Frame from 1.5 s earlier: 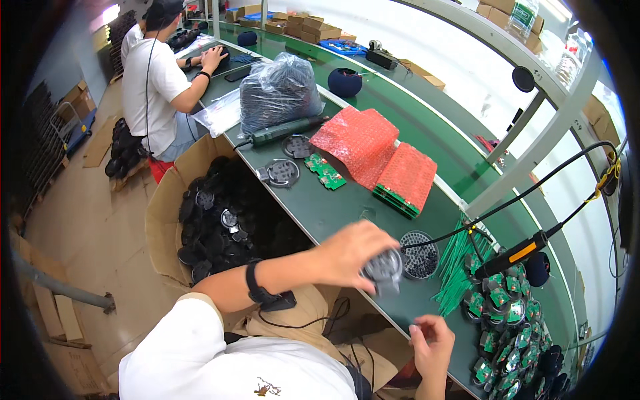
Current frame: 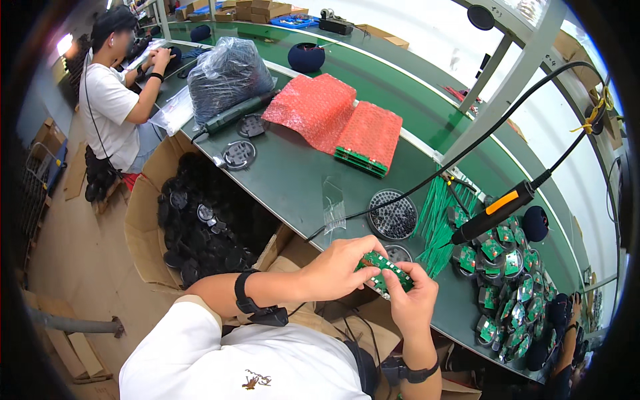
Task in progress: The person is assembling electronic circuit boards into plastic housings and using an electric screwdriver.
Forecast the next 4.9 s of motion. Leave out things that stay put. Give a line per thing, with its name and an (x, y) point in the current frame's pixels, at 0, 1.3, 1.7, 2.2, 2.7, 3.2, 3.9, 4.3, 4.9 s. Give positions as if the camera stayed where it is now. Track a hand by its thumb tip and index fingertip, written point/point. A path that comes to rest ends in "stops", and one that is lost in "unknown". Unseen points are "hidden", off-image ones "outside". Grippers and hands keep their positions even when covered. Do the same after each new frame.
round black plastic housing: (396, 256) (396, 256) (396, 256) (396, 256) (392, 266) (395, 258) (393, 268) (396, 276) (402, 274)
small green circuit board: (394, 279) (418, 281) (406, 284) (402, 278) (410, 268) (408, 270) (398, 267) (398, 263) hidden
small green circuit board: (372, 263) (272, 158) stops
left hand: (378, 271)/(382, 260) (333, 220)/(339, 193) (387, 284)/(397, 277) (386, 280)/(390, 272) (384, 292)/(398, 256) (406, 287)/(403, 267) (377, 294)/(396, 248) (378, 284)/(393, 259) (391, 279)/(402, 258)
right hand: (385, 272)/(391, 268) (422, 278)/(426, 262) (415, 281)/(410, 273) (406, 283)/(406, 275) (415, 277)/(423, 263) (406, 289)/(417, 270) (411, 266)/(411, 258) (404, 281)/(410, 262) (400, 278)/(406, 264)

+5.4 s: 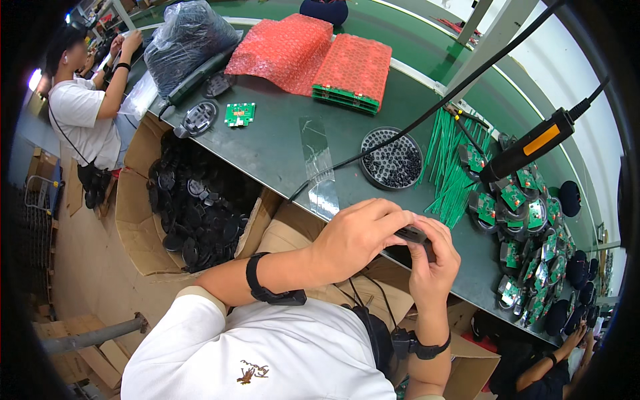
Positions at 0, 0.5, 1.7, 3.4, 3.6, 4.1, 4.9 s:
round black plastic housing: (412, 237) (414, 239) (410, 236) (405, 243) (404, 243) (404, 228) (395, 226)
small green circuit board: hidden hidden hidden hidden hidden (406, 220) (396, 229)
left hand: (398, 242)/(408, 216) (399, 245)/(408, 221) (397, 244)/(407, 221) (391, 248)/(404, 227) (390, 249)/(404, 227) (385, 235)/(396, 225) (380, 276)/(389, 242)
right hand: (408, 240)/(414, 220) (406, 243)/(412, 224) (406, 243)/(413, 224) (404, 244)/(413, 233) (404, 244)/(412, 234) (408, 245)/(412, 230) (401, 235)/(411, 225)

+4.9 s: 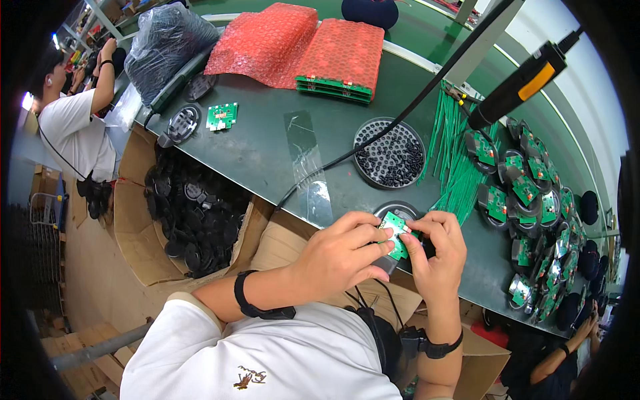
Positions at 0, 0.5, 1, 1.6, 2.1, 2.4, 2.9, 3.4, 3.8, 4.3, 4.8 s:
black and orange electric screwdriver: (518, 86) (518, 86) (512, 105) (531, 219) (522, 219) (518, 222) (515, 226) (499, 208) (520, 226) (518, 232) (504, 215)
left hand: (381, 282)/(390, 246) (390, 185)/(392, 177) (389, 161)/(391, 157) (383, 225)/(387, 217) (385, 224)/(390, 215) (389, 228)/(399, 209) (394, 239)/(399, 210) (390, 276)/(394, 235) (395, 233)/(393, 215) (395, 232)/(391, 218) (388, 276)/(396, 236)
right hand: (404, 237)/(414, 225) (427, 225)/(437, 219) (489, 114)/(504, 88) (521, 212)/(506, 177) (495, 173)/(507, 155) (491, 178)/(505, 156) (484, 184)/(501, 163) (468, 166)/(485, 156) (511, 179)/(518, 157) (504, 187)/(516, 166) (474, 171)/(491, 161)

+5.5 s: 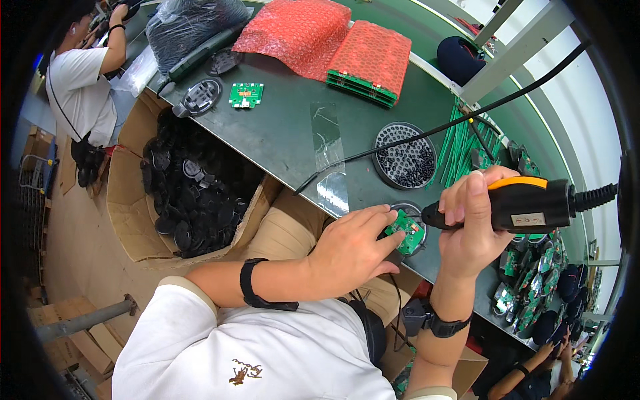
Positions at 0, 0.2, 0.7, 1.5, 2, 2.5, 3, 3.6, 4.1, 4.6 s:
round black plastic housing: (406, 230) (407, 230) (404, 230) (426, 254) (455, 247) (491, 365) hidden hidden hidden hidden
small green circuit board: (406, 232) (407, 232) (406, 231) (429, 246) (460, 244) hidden hidden hidden hidden hidden
small green circuit board: (246, 95) (246, 95) (246, 95) (246, 95) (246, 95) (246, 95) (246, 95) (246, 95) (254, 96) (214, 92)
black and orange electric screwdriver: (500, 207) (497, 208) (522, 201) (547, 105) stops
left hand: (391, 272)/(401, 235) (390, 272)/(401, 235) (381, 260)/(397, 232) (409, 263)/(424, 241) (403, 227)/(416, 208) (386, 218)/(393, 217) (387, 218)/(392, 216) (401, 235)/(407, 228) (257, 111)/(251, 86) (220, 101)/(205, 89)
right hand: (469, 174)/(487, 173) (459, 177)/(480, 175) (498, 179)/(511, 158) (431, 255)/(441, 248) (469, 265)/(479, 264) (487, 376)/(487, 379) (431, 362)/(432, 365) (501, 341)/(502, 341) (413, 227)/(416, 228) (407, 236)/(410, 239)

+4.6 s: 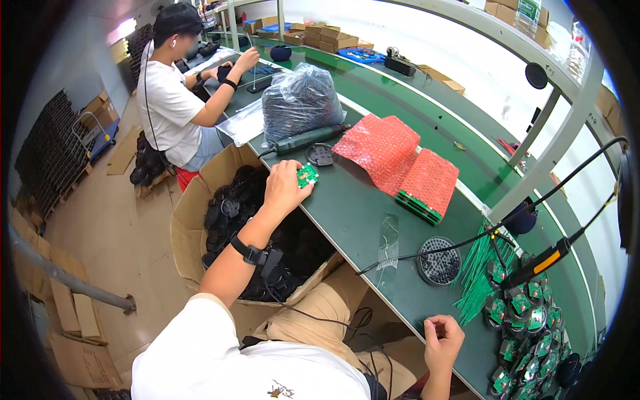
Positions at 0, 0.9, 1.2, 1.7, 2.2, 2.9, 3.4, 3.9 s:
small green circuit board: (307, 176) (415, 271) (448, 303) (453, 304) (438, 308) (428, 309) (432, 301) hidden
round black plastic housing: (296, 181) (400, 281) (421, 318) (420, 307) (419, 320) (424, 305) (431, 318) (436, 318)
left hand: (308, 185)/(300, 170) (399, 278)/(405, 247) (425, 320)/(438, 285) (405, 328)/(416, 301) (429, 306)/(437, 297) (400, 331)/(422, 302) (412, 318)/(423, 301) (420, 317)/(435, 302)
right hand: (429, 321)/(431, 323) (431, 320)/(433, 318) (450, 313)/(452, 313) (457, 314)/(459, 314) (432, 326)/(443, 318) (433, 318)/(441, 305) (431, 325)/(437, 308) (431, 322)/(441, 312)

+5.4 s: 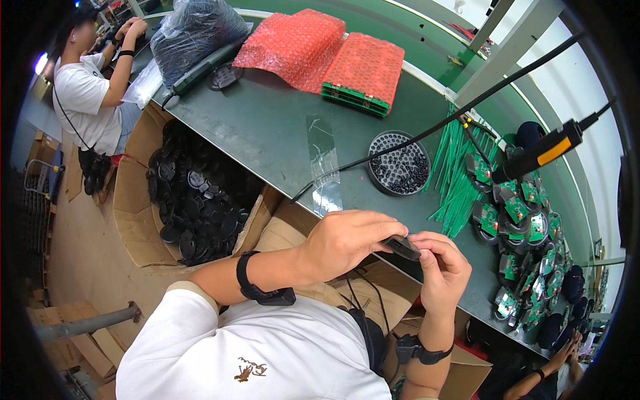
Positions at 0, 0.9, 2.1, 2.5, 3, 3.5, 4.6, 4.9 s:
small green circuit board: hidden (405, 229) (390, 231) (395, 233) stops
round black plastic housing: (403, 247) (401, 245) (392, 230) stops
black and orange electric screwdriver: (538, 152) (538, 152) (538, 152) (538, 152) (526, 142) (532, 212) (509, 213) (499, 207)
left hand: (380, 246)/(401, 227) (379, 239)/(395, 225) (375, 269)/(386, 240) (383, 264)/(393, 234) (402, 178)/(402, 175) (400, 172)/(401, 168) (387, 220)/(394, 208) (389, 223)/(397, 207)
right hand: (417, 247)/(415, 243) (404, 252)/(415, 243) (407, 234)/(412, 226) (412, 234)/(417, 227) (504, 160)/(523, 137) (511, 203)/(508, 160) (498, 182)/(500, 159) (487, 178)/(490, 155)

